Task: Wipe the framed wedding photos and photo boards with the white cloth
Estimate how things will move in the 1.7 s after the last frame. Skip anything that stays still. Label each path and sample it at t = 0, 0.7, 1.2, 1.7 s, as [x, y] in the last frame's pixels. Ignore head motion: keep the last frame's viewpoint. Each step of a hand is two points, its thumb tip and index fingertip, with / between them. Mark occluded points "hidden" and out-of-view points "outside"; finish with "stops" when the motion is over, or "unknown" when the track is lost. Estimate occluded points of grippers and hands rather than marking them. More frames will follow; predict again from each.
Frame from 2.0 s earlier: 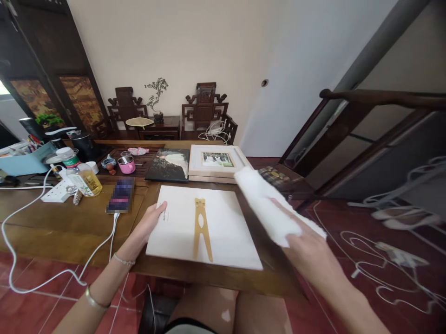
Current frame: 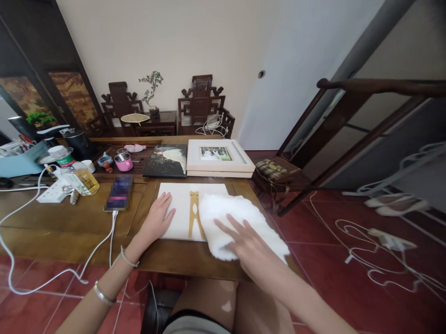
white cloth: [239, 225] [230, 200] [232, 195] [237, 222]
right hand: [245, 248]/[221, 248] [231, 225]/[215, 223] [231, 216]/[216, 214] [246, 254]/[226, 255]

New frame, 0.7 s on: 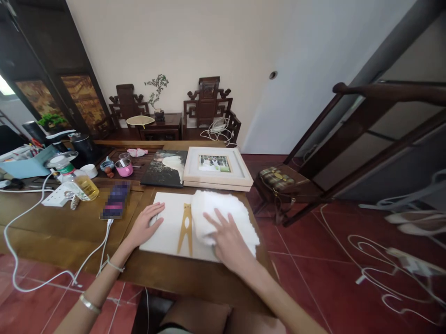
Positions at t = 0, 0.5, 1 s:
white cloth: [223, 217] [225, 212] [227, 241]
right hand: [221, 243]/[205, 239] [222, 234]/[207, 230] [232, 277]/[213, 274]

